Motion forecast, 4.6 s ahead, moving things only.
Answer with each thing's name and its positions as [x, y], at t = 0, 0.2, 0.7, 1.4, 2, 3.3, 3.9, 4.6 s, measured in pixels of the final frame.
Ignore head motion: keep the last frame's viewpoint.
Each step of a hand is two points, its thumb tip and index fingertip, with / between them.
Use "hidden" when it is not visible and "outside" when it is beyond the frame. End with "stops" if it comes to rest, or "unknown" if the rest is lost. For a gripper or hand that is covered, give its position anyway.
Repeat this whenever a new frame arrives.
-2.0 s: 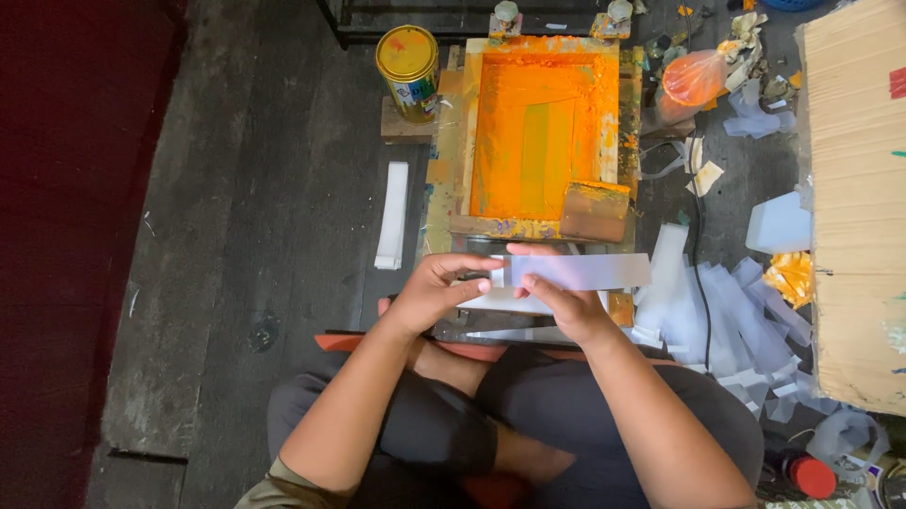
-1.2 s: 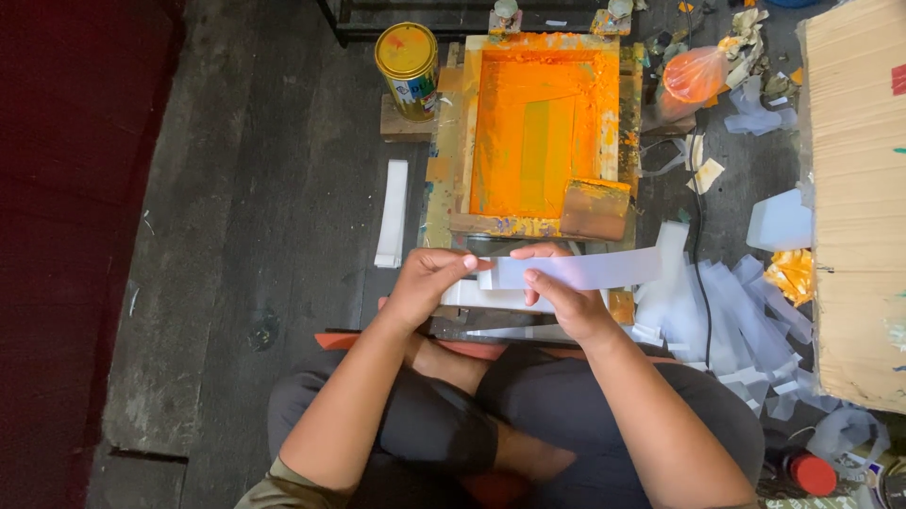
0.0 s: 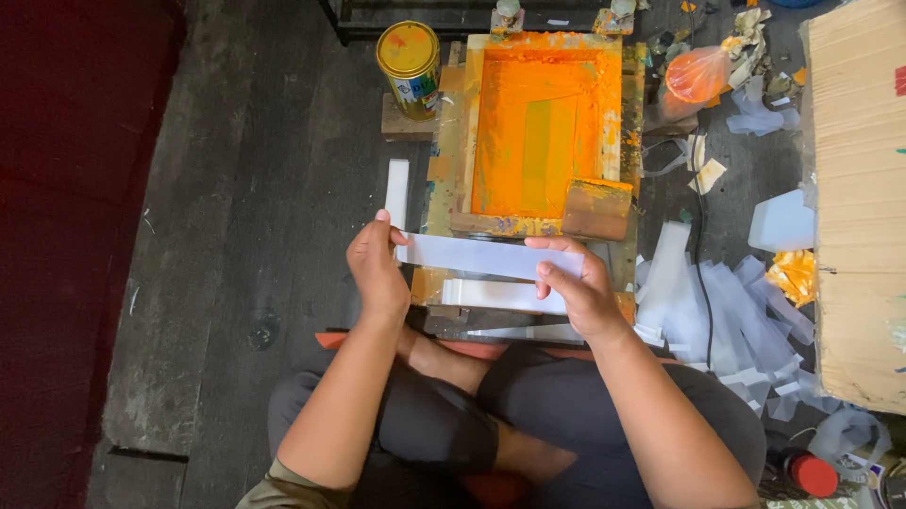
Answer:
translucent white plastic strip: [490, 257] [481, 256] [482, 239] [458, 252] [444, 286] [466, 271] [507, 256] [538, 245]
left hand: [385, 216]/[403, 249] [372, 214]/[388, 249] [380, 212]/[387, 226] [473, 264]/[485, 221] [512, 289]/[520, 251] [479, 266]/[497, 258] [472, 262]/[491, 260] [467, 258]/[486, 261]
right hand: [540, 268]/[529, 240] [543, 266]/[532, 238] [565, 249]/[549, 225] [538, 266]/[525, 246] [512, 292]/[501, 285] [548, 260]/[541, 259] [584, 242]/[577, 237] [620, 234]/[611, 224]

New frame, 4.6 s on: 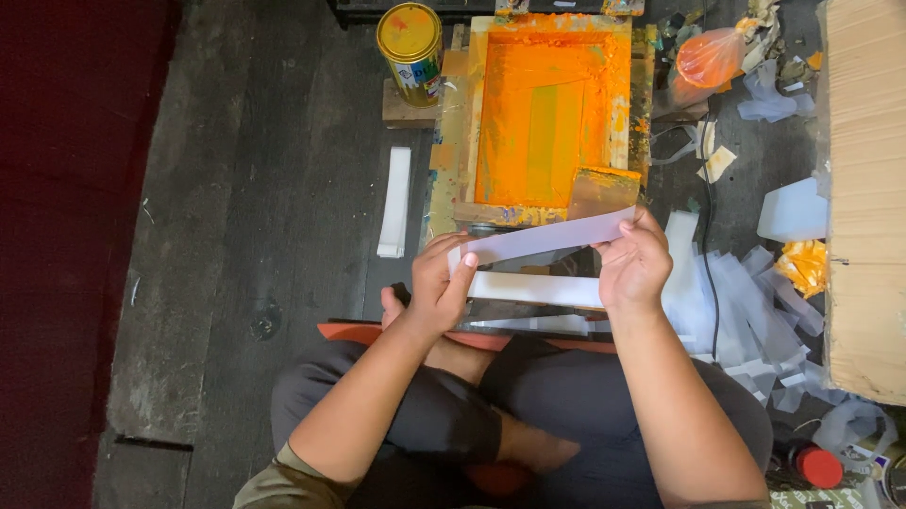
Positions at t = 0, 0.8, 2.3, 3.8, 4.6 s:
translucent white plastic strip: [542, 238] [536, 221] [583, 241] [528, 378] [537, 334]
wooden printing screen with orange ink: [548, 117] [548, 117] [548, 117] [561, 160] [558, 117]
wooden squeegee: [604, 194] [604, 194] [604, 194] [614, 227] [637, 174]
left hand: [469, 250]/[489, 253] [466, 232]/[470, 223] [515, 285]/[515, 273] [505, 352]/[502, 340] [508, 327]/[511, 323]
right hand: [626, 226]/[617, 215] [588, 231]/[587, 230] [614, 226]/[620, 210] [584, 249]/[581, 212] [582, 208]/[600, 170]

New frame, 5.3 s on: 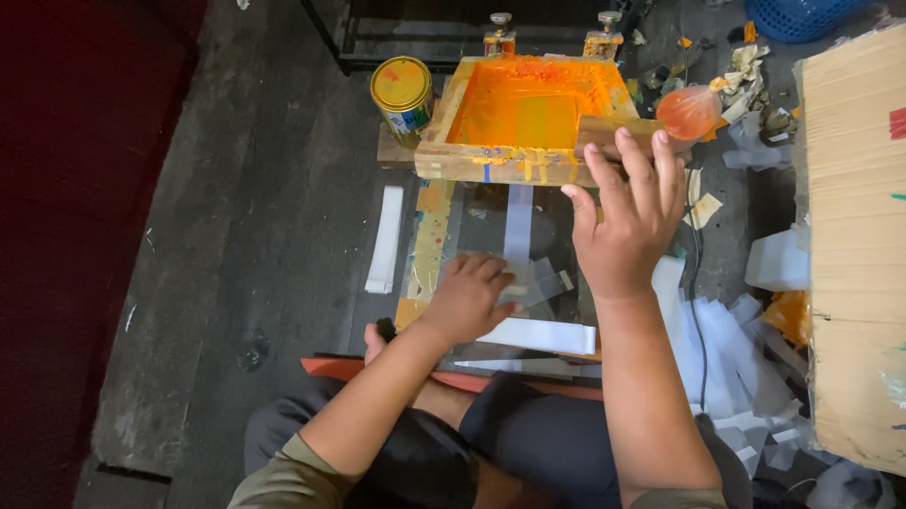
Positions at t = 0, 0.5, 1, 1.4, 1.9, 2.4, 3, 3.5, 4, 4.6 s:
translucent white plastic strip: [520, 226] [512, 223] [511, 220] [496, 244] [496, 244] hidden hidden hidden hidden hidden
wooden printing screen with orange ink: [535, 116] [525, 117] [524, 116] [522, 121] [523, 144] [528, 158] [528, 166] [527, 180] stops
wooden squeegee: [617, 137] [616, 145] [615, 144] [612, 151] [592, 196] [574, 230] [568, 240] [568, 240] [570, 243] [543, 180]
left hand: [515, 307]/[511, 277] [522, 301]/[512, 259] [527, 311]/[522, 268] [490, 254]/[472, 213] [482, 249]/[465, 203] [482, 259]/[477, 213] [480, 270]/[478, 228] [484, 273]/[481, 233] [485, 281]/[464, 237] [490, 243]/[458, 199]
right hand: [562, 178]/[585, 150] [560, 186]/[584, 155] [559, 187]/[580, 160] [555, 193]/[578, 164] [549, 231]/[568, 181] [547, 267]/[548, 209] [543, 281]/[543, 202] [543, 290]/[552, 204] [548, 283]/[567, 224] [542, 191]/[528, 174]

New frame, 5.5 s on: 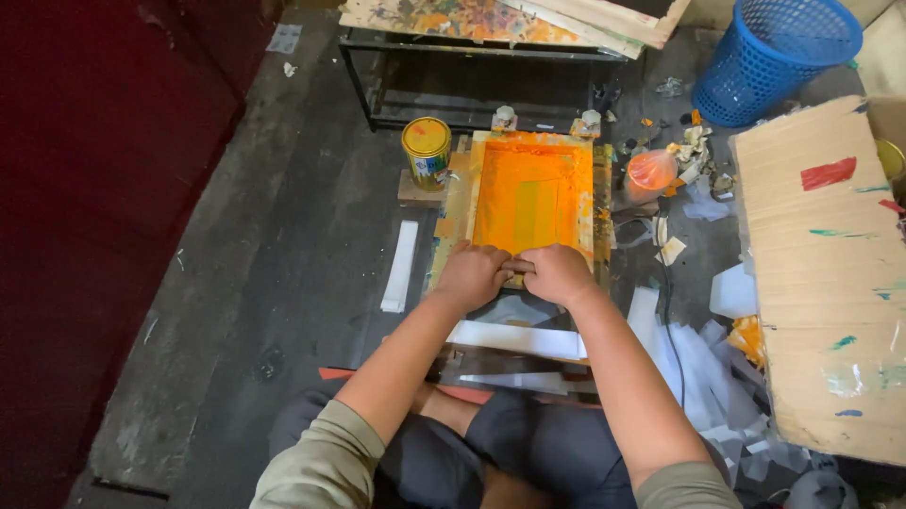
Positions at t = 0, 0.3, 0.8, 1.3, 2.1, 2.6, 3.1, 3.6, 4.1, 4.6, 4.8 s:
wooden squeegee: [515, 263] [520, 237] [517, 235] [514, 262] [511, 236] [511, 268] [516, 226] [518, 261] [513, 220] [511, 265] [515, 272]
left hand: [507, 273]/[508, 259] [509, 246]/[513, 232] [513, 246]/[511, 219] [509, 266]/[506, 251] [499, 246]/[505, 220] [501, 274]/[501, 258] [505, 226]/[511, 213] [511, 257]/[507, 254] [509, 222]/[505, 211] [506, 264]/[498, 256] [507, 270]/[499, 265]
right hand: [533, 274]/[523, 263] [541, 243]/[531, 242] [532, 246]/[522, 213] [528, 271]/[527, 267] [529, 245]/[518, 210] [523, 279]/[518, 260] [539, 230]/[526, 209] [540, 268]/[530, 259] [535, 226]/[521, 204] [528, 271]/[522, 249] [532, 277]/[524, 265]

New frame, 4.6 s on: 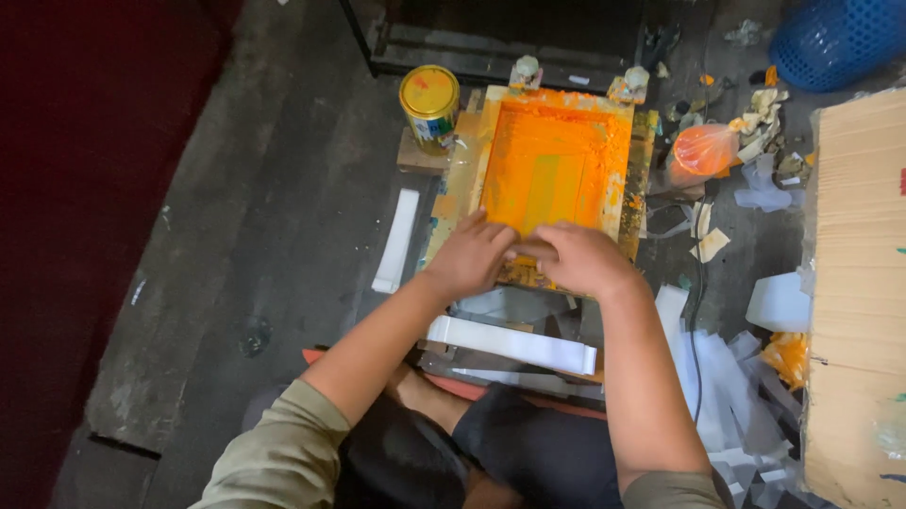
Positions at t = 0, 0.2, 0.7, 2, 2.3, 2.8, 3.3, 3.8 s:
wooden squeegee: [525, 249] [529, 259] [533, 199] [527, 201] [521, 242] [521, 223] [529, 229] [578, 273]
left hand: [517, 253]/[509, 242] [517, 262]/[509, 254] [528, 207]/[520, 195] [522, 206]/[512, 198] [507, 246]/[503, 242] [506, 227]/[503, 224] [503, 251]/[512, 229] [471, 293]/[476, 265]
right hand: [543, 263]/[539, 233] [547, 272]/[540, 254] [554, 211]/[543, 181] [548, 214]/[537, 195] [544, 257]/[530, 231] [541, 229]/[528, 219] [552, 244]/[533, 216] [589, 286]/[580, 267]

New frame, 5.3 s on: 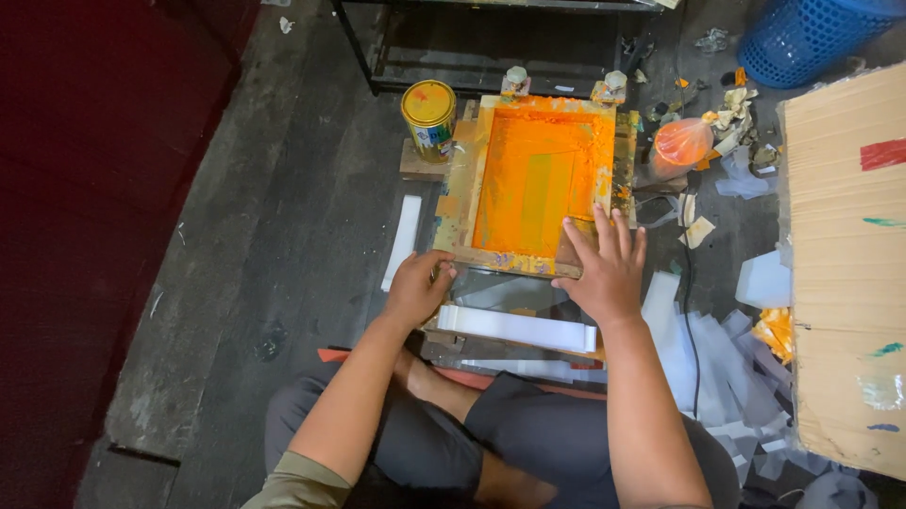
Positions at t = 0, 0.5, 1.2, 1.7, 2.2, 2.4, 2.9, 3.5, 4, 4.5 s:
translucent white plastic strip: hidden [525, 264] [527, 246] [507, 268] [511, 284] [502, 261] [501, 261] [539, 299] [530, 281] [488, 258]
wooden printing screen with orange ink: [541, 181] [539, 172] [547, 164] [546, 169] [530, 179] [527, 180] stops
wooden squeegee: [579, 247] [592, 227] [612, 204] [606, 208] [573, 239] stops
left hand: [450, 272]/[452, 259] [472, 287]/[474, 272] [510, 279]/[524, 264] [451, 291]/[456, 280] [438, 269]/[435, 256] [439, 266]/[438, 254] [447, 268]/[445, 258] [477, 298]/[473, 287] [465, 280]/[460, 271] [428, 252]/[424, 244]
right hand: [557, 279]/[565, 223] [557, 262]/[573, 220] [560, 238]/[598, 205] [560, 246]/[597, 209] [540, 272]/[559, 226] [545, 279]/[545, 232] [468, 312]/[484, 244] [473, 286]/[465, 270] [498, 274]/[492, 265] [516, 260]/[512, 251]

